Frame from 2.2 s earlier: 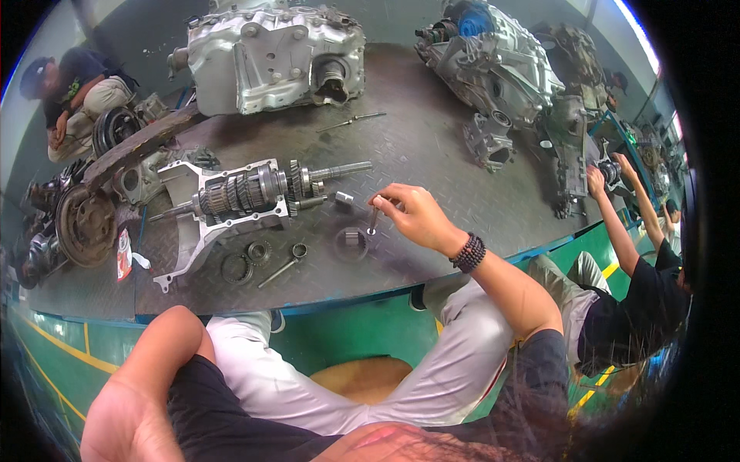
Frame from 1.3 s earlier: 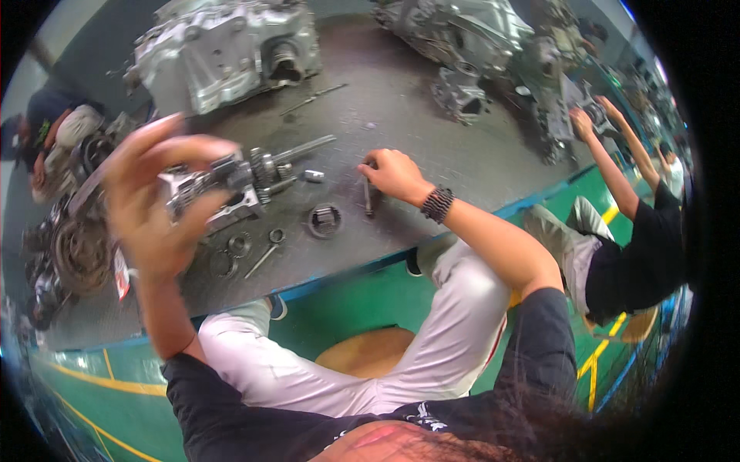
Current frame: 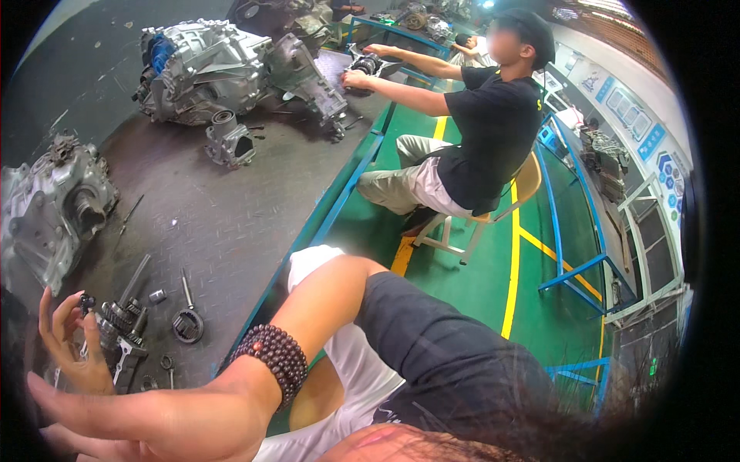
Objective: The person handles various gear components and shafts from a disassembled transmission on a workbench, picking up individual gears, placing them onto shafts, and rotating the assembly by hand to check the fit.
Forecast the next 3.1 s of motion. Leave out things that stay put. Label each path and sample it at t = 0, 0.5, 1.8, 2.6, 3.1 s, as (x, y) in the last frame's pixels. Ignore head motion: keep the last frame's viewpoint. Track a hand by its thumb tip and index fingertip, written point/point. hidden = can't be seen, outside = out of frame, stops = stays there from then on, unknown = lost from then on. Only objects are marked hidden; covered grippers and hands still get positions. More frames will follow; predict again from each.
small dark metal nut: (87, 301) (87, 302) (84, 296) (78, 295) (67, 293)

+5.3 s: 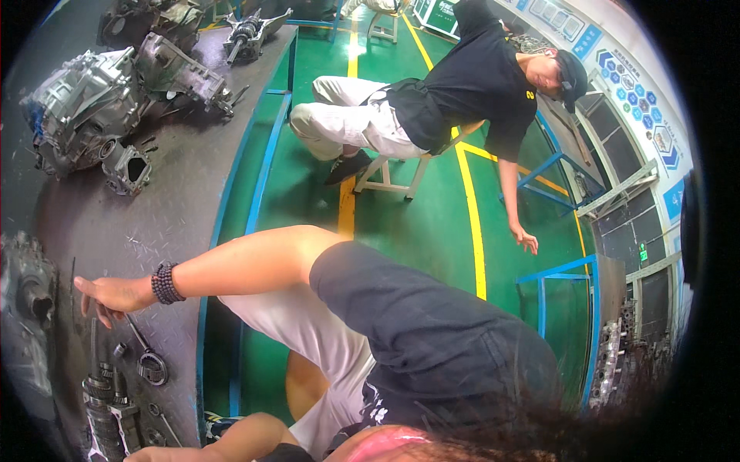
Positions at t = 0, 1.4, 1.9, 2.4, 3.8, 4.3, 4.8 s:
right hand: (78, 273)/(93, 317) (85, 306)/(106, 315) (87, 303)/(110, 308) (90, 304)/(112, 306) (95, 306)/(116, 305) (96, 314)/(113, 312) (89, 343)/(98, 332)

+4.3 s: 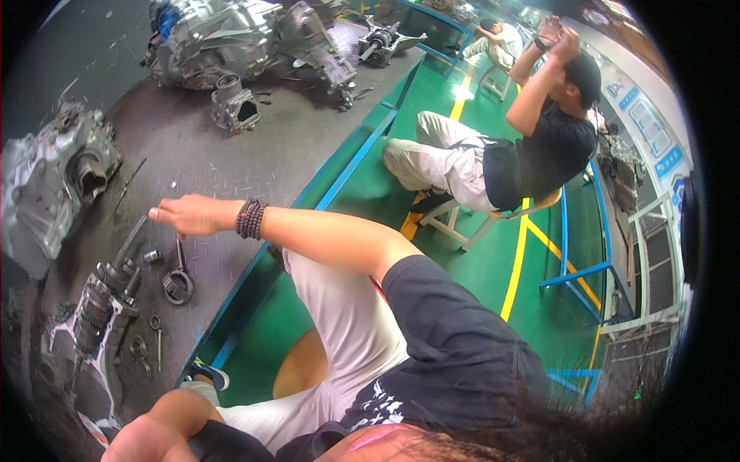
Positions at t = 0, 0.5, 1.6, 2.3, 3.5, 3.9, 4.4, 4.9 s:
right hand: (152, 212)/(166, 220) (132, 233)/(143, 229) (189, 293)/(164, 275) (201, 292)/(159, 271) (185, 285)/(155, 266) (187, 277)/(158, 262) (202, 280)/(176, 261) (197, 297)/(164, 273)

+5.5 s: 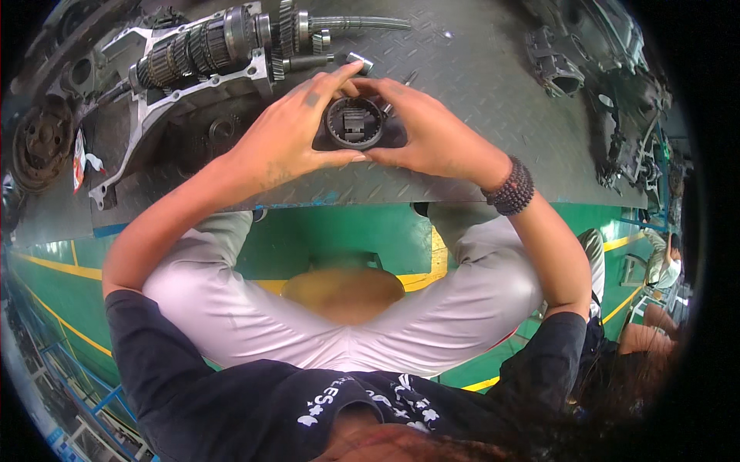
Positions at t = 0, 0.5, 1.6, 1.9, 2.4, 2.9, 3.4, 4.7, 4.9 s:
splined steel sleeve ring: (354, 122) (352, 119) (357, 100) (356, 98) (353, 115) (356, 119) (355, 119) (363, 118) (364, 116)
small splined gear hub: (355, 124) (352, 112) (352, 112) (352, 112) (356, 125) (358, 114) (356, 113) (367, 115) (370, 113)
left hand: (355, 156)/(359, 57) (354, 153)/(359, 64) (343, 131)/(361, 74) (339, 122)/(361, 72) (338, 127)/(370, 99) (334, 135)/(359, 113) (343, 116)/(353, 74) (365, 155)/(354, 87) (364, 155)/(354, 87)
right hand: (370, 151)/(354, 82) (368, 152)/(356, 67) (368, 124)/(365, 72) (373, 116)/(366, 74) (378, 122)/(368, 93) (376, 113)/(357, 89) (374, 113)/(348, 57) (374, 127)/(344, 61) (374, 125)/(346, 63)

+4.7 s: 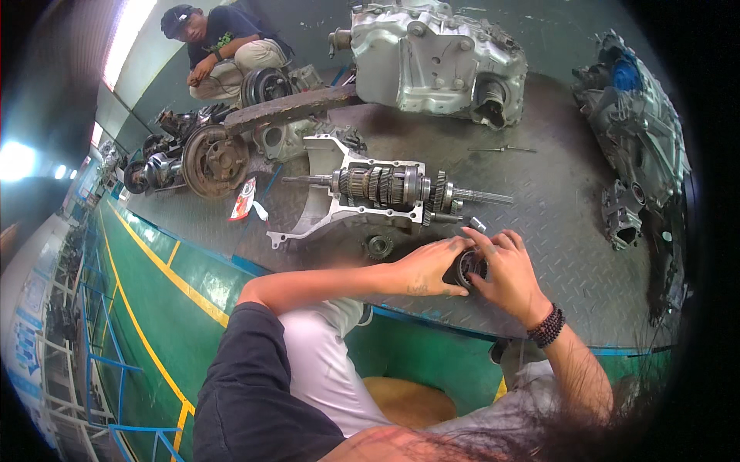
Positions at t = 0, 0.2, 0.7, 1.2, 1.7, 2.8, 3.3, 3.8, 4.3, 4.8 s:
splined steel sleeve ring: (471, 268) (472, 267) (472, 266) (461, 263) (467, 261) (471, 267) (461, 261) (432, 264) (418, 265) (415, 264)
left hand: (465, 296)/(471, 245) (464, 295)/(471, 244) (465, 290)/(463, 241) (414, 302)/(409, 231) (324, 332)/(307, 310) (416, 322)/(410, 290) (438, 302)/(424, 265) (434, 265)/(425, 239) (424, 260)/(414, 237) (414, 260)/(407, 242)
right hand: (476, 276)/(468, 226) (477, 274)/(469, 227) (477, 271)/(468, 231) (464, 268)/(460, 232) (470, 266)/(467, 237) (477, 270)/(465, 240) (466, 263)/(457, 238) (426, 262)/(424, 244) (420, 267)/(420, 248) (425, 253)/(418, 252)

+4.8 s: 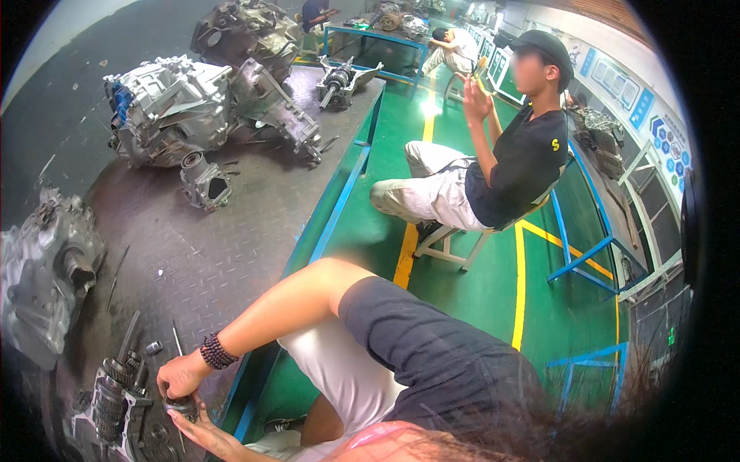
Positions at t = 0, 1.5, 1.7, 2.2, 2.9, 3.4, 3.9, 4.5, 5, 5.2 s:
splined steel sleeve ring: (182, 407) (190, 403) (194, 395) hidden hidden hidden hidden (190, 397) stops
left hand: (174, 409)/(165, 404) (221, 390)/(190, 385) (217, 383)/(186, 378) (207, 368)/(194, 362) (193, 364)/(177, 353) (192, 359)/(180, 347) (190, 353)/(184, 349) (191, 346)/(193, 341) (188, 345)/(184, 339) (184, 340)/(181, 330)
right hand: (172, 397)/(173, 400) (170, 387)/(146, 386) (167, 384)/(141, 381) (156, 384)/(126, 376) (161, 381)/(133, 375) (161, 378)/(131, 370) (162, 376)/(132, 369) (161, 373)/(142, 374) stops

